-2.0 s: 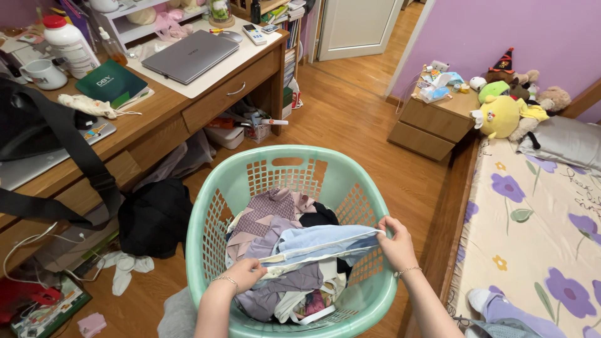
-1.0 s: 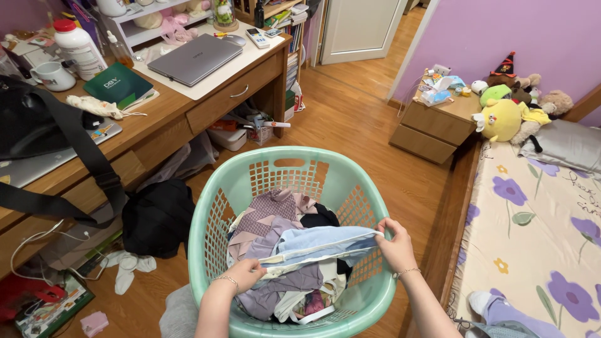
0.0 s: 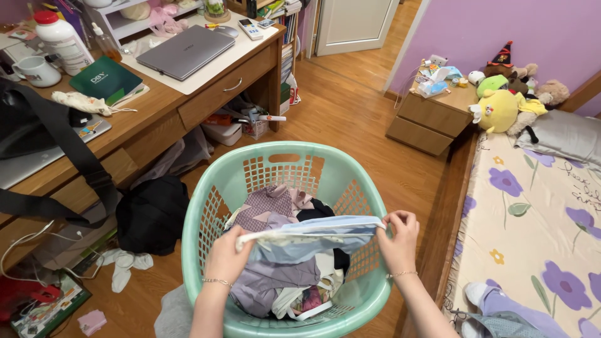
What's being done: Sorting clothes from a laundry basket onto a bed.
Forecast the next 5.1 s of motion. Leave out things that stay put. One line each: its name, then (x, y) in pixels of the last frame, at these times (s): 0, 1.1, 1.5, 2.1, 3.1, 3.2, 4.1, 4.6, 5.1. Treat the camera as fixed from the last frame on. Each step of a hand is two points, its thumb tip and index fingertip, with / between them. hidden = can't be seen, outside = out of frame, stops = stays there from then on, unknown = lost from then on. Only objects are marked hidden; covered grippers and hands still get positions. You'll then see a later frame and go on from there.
light blue underwear with white trim: (310, 238) (247, 243) (247, 244) (260, 243) outside outside outside hidden hidden
left hand: (253, 240)/(244, 239) (230, 264)/(223, 264) (229, 266)/(222, 267) (227, 256)/(220, 260) outside outside outside (372, 205)/(376, 195) (224, 227)/(222, 222)
right hand: (379, 227)/(384, 225) (306, 247)/(303, 245) (298, 259)/(295, 262) (321, 241)/(328, 226) outside outside outside (461, 221)/(454, 213) (322, 216)/(318, 210)

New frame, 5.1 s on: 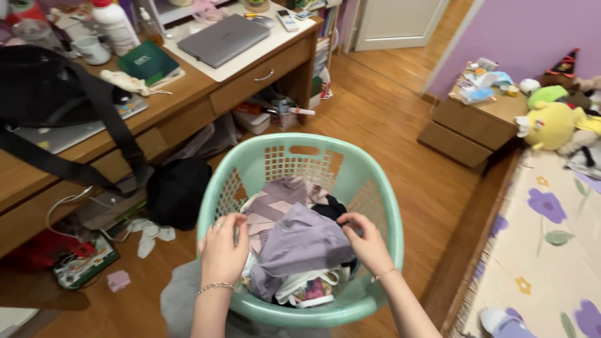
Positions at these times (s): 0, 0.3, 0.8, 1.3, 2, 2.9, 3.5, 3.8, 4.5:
lavender underwear: (302, 244) (302, 244) (294, 245) (294, 243) (289, 251) stops
left hand: (244, 228)/(242, 223) (237, 233)/(238, 231) (238, 237)/(235, 236) (239, 239)/(237, 239) stops
right hand: (345, 228)/(341, 221) (333, 256)/(333, 254) (330, 270)/(336, 251) (350, 244)/(343, 212) (326, 256)/(331, 244) (325, 259)/(328, 253) (324, 261)/(325, 252) stops

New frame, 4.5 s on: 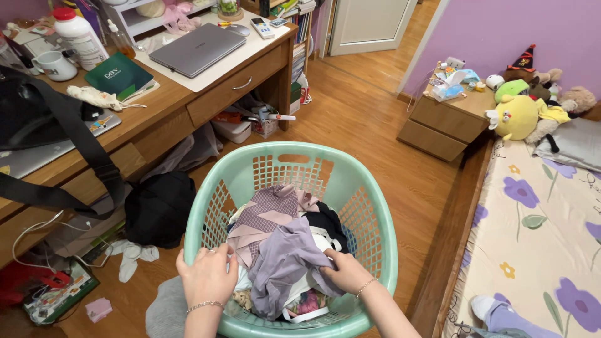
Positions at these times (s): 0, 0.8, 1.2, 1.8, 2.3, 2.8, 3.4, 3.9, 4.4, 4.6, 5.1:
lavender underwear: (285, 260) (285, 261) (285, 262) (284, 263) (284, 264) (288, 260) (288, 262) (289, 260) (330, 232) stops
right hand: (321, 270)/(323, 256) (322, 272)/(323, 258) (322, 273)/(322, 260) (322, 274)/(322, 261) (322, 274)/(322, 260) (325, 272)/(325, 258) (324, 274)/(325, 259) (331, 253)/(335, 251) (389, 222)/(380, 222) stops

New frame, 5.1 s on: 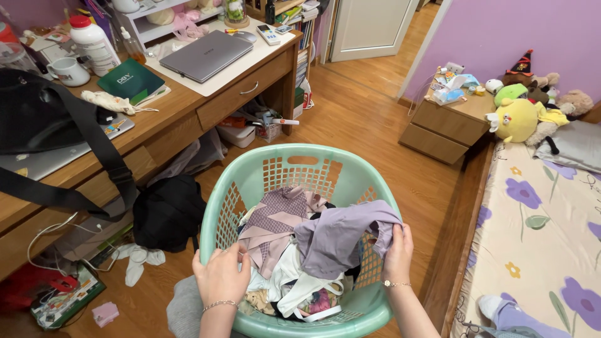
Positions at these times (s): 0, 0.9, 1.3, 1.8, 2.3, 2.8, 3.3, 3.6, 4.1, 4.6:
lavender underwear: (340, 234) (329, 247) (348, 253) (426, 261) outside outside stops
left hand: (245, 255)/(245, 255) (248, 261)/(246, 261) (246, 259)/(244, 261) (363, 267)/(362, 263) (574, 302)/(578, 295) outside outside (414, 226)/(416, 213) (261, 223)/(261, 214) (266, 249)/(269, 241)
right hand: (398, 224)/(389, 222) (335, 271)/(340, 265) (381, 243)/(374, 241) (524, 280)/(487, 255) outside outside outside (559, 268)/(546, 249) (352, 225)/(344, 221) (336, 282)/(315, 261)

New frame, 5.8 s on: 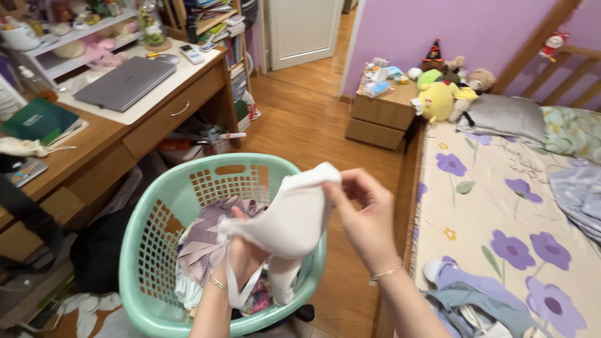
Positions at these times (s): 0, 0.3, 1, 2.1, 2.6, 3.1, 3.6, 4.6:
white bra: (289, 221) (370, 208) (476, 248) (458, 287) (468, 283) outside outside outside
left hand: (232, 209)/(284, 211) (286, 207)/(376, 222) (513, 242)/(511, 248) (507, 255)/(490, 275) (493, 232)/(499, 266) (557, 273)/(561, 286) outside outside
right hand: (326, 186)/(329, 184) (452, 179)/(452, 185) (596, 259)/(566, 243) (547, 284)/(518, 277) (586, 282)/(548, 267) outside outside outside

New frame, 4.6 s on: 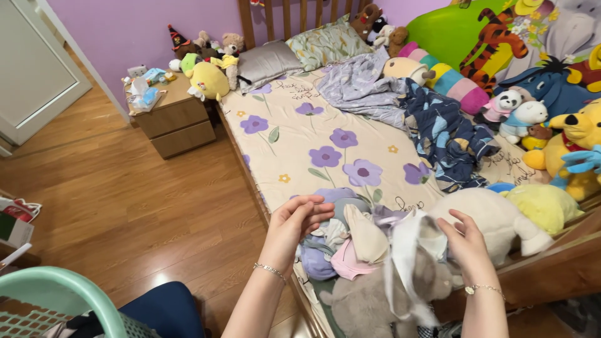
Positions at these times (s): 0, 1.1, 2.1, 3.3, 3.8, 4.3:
black garment with white trim: (99, 334) (99, 334) (99, 334) outside outside outside
left hand: (309, 201)/(322, 199) outside outside outside outside outside
right hand: (440, 221)/(450, 211) (148, 244)/(142, 237) outside outside outside outside

